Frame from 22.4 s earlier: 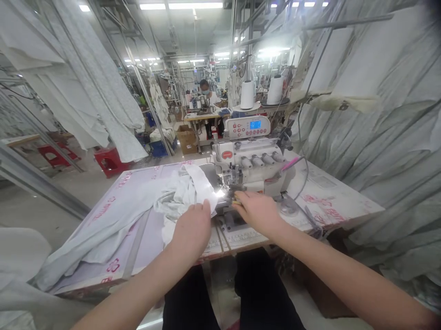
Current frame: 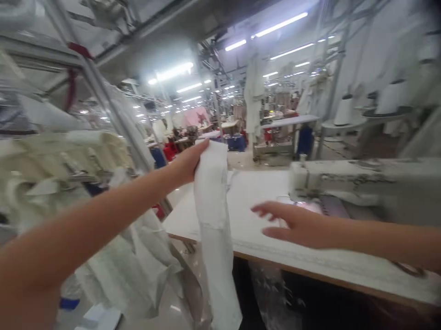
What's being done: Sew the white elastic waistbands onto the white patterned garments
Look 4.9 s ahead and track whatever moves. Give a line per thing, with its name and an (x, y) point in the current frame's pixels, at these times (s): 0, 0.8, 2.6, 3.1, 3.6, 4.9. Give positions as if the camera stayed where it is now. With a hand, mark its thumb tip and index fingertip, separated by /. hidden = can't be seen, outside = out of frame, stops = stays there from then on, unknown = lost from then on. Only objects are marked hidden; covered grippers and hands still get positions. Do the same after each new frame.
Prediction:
white leopard-patterned fabric piece: (215, 225) (259, 216) (239, 201) (228, 211) (254, 302) (242, 225)
left hand: (209, 141)/(217, 149) (241, 173)/(250, 179) unknown
right hand: (265, 234)/(255, 215) (285, 249)/(288, 262) (296, 263)/(291, 261) (315, 243)/(312, 252) outside (280, 245)/(272, 240)

